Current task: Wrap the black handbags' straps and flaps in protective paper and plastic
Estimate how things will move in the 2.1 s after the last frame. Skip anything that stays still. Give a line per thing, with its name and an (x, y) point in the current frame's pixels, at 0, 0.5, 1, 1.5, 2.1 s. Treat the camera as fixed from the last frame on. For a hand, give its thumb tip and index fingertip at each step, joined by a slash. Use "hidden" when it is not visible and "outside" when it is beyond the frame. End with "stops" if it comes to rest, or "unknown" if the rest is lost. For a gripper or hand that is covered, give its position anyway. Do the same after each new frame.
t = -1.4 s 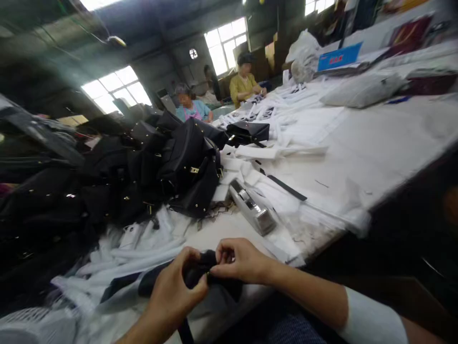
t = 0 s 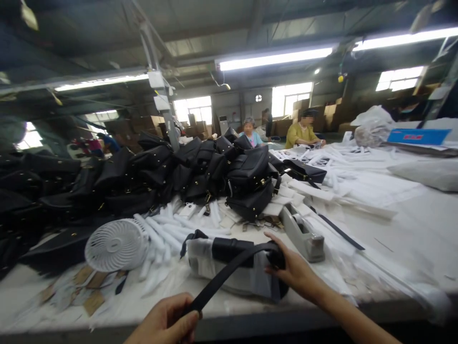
black handbag with paper-wrapped flap: (230, 268) (246, 247) stops
long black strap: (225, 272) (248, 258) (258, 277) (273, 286) (259, 308)
translucent plastic sleeve: (170, 285) (170, 285) (170, 285) (140, 330) outside
left hand: (200, 313)/(197, 325) outside outside (147, 335)/(150, 339) outside
right hand: (270, 265)/(268, 232) outside/(197, 342) outside (221, 312)/(229, 338) outside

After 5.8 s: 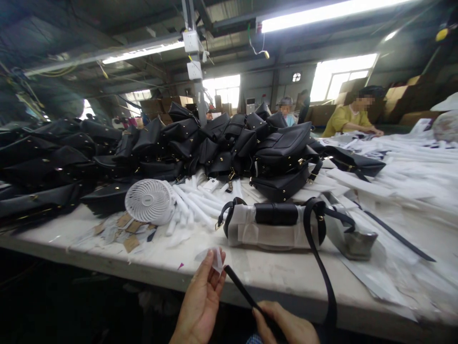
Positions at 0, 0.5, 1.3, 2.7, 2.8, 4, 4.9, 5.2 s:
long black strap: hidden (331, 304) (314, 276) (278, 181) (265, 175) (195, 130) (206, 189) (219, 233)
translucent plastic sleeve: (216, 260) (219, 259) (235, 245) (229, 162) (189, 147) (254, 154) (287, 208) (270, 250)
left hand: (212, 256)/(213, 250) (216, 259)/(216, 250) (240, 253)/(241, 247) (192, 165)/(214, 168) (172, 158)/(194, 155) unknown

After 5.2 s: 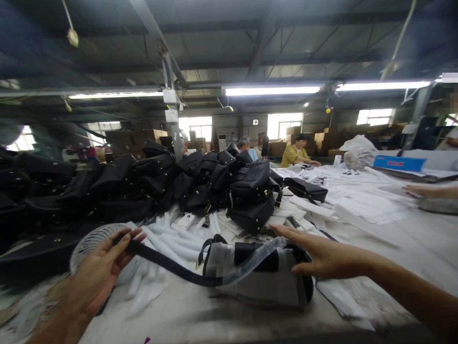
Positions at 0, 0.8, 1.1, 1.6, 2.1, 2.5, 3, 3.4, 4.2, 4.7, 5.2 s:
black handbag with paper-wrapped flap: (258, 273) (246, 279) (246, 275) (243, 277) (246, 279) (249, 282) (255, 282) (255, 282) (256, 277) (251, 278) (251, 274)
long black strap: (197, 278) (222, 284) (229, 284) (228, 288) (221, 277) (213, 271) (245, 199) (258, 197) (242, 199) (231, 198) (247, 203)
left hand: (132, 235)/(133, 227) (199, 273)/(202, 256) (182, 262)/(184, 253) (185, 242)/(185, 230) (207, 230)/(204, 217) (221, 221)/(220, 212) (233, 225)/(231, 216) (231, 226)/(230, 220) (230, 218)/(231, 215) (218, 217)/(220, 212) (224, 223)/(223, 214)
right hand: (290, 261)/(270, 223) (218, 221)/(218, 234) (214, 237)/(218, 249) (202, 245)/(213, 261) (192, 229)/(191, 216) (216, 190)/(208, 193) (229, 208)/(227, 211) (246, 199)/(241, 205) (231, 192)/(229, 198) (228, 186)/(224, 189) (248, 193)/(245, 194)

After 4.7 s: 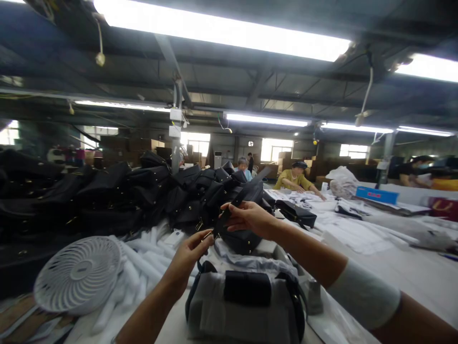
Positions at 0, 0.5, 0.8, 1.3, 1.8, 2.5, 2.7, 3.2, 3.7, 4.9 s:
black handbag with paper-wrapped flap: (245, 306) (244, 302) (243, 303) (241, 303) (239, 305) (236, 302) (236, 303) (236, 304) (236, 304) (245, 306)
long black strap: (228, 218) (243, 224) (245, 220) (252, 213) (242, 231) (236, 231) (240, 227) (242, 223) (196, 264) (225, 246)
left hand: (214, 237)/(215, 232) (219, 243)/(218, 234) (220, 244)/(218, 235) (220, 244)/(219, 236) (227, 252)/(225, 243) (224, 246)/(225, 246) (222, 245)/(223, 244) (224, 250)/(222, 241) (224, 251)/(224, 245) (220, 254)/(219, 243)
right hand: (227, 206)/(222, 209) (245, 215)/(241, 215) (248, 212)/(246, 214) (243, 217)/(239, 217) (249, 213)/(250, 215) (246, 219)/(244, 218) (237, 225)/(233, 225) (226, 233)/(224, 234) (218, 238)/(212, 236) (234, 240)/(238, 245)

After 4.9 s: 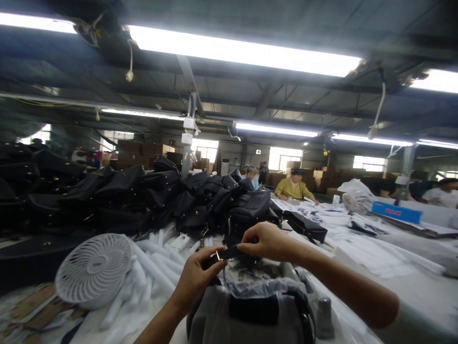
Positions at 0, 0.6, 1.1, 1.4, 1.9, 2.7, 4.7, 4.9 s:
black handbag with paper-wrapped flap: (250, 315) (251, 315) (251, 315) (252, 317) (243, 321) (249, 325) (253, 327) (253, 328)
long black strap: (232, 252) (229, 250) (217, 256) (193, 272) (204, 273) (213, 260) hidden (234, 201)
left hand: (227, 261)/(226, 249) (223, 255)/(223, 249) (206, 256)/(207, 259) (148, 296)/(145, 306) (186, 280)/(192, 269) (227, 265)/(225, 259) (218, 283)/(213, 274) (218, 282)/(214, 273)
right hand: (242, 247)/(245, 252) (227, 252)/(228, 245) (224, 266)/(223, 254) (229, 261)/(227, 249) (227, 257)/(222, 248) (224, 259)/(221, 252) unknown

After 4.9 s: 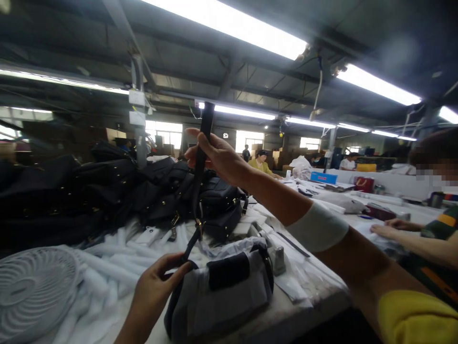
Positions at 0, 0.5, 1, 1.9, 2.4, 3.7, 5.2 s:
long black strap: (198, 182) (193, 250) (192, 258) (190, 263) (186, 265) (174, 274) (192, 268)
left hand: (191, 262)/(187, 255) (188, 264)/(186, 253) (189, 266)/(185, 258) (190, 270)/(186, 260) (191, 268)/(185, 261) (149, 288)/(143, 284) (181, 276)/(186, 274)
right hand: (197, 133)/(185, 130) (190, 241)/(193, 246) (197, 254)/(194, 250) (197, 256)/(192, 258) (191, 259)/(192, 260) (187, 272)/(186, 261) (190, 284)/(187, 276)

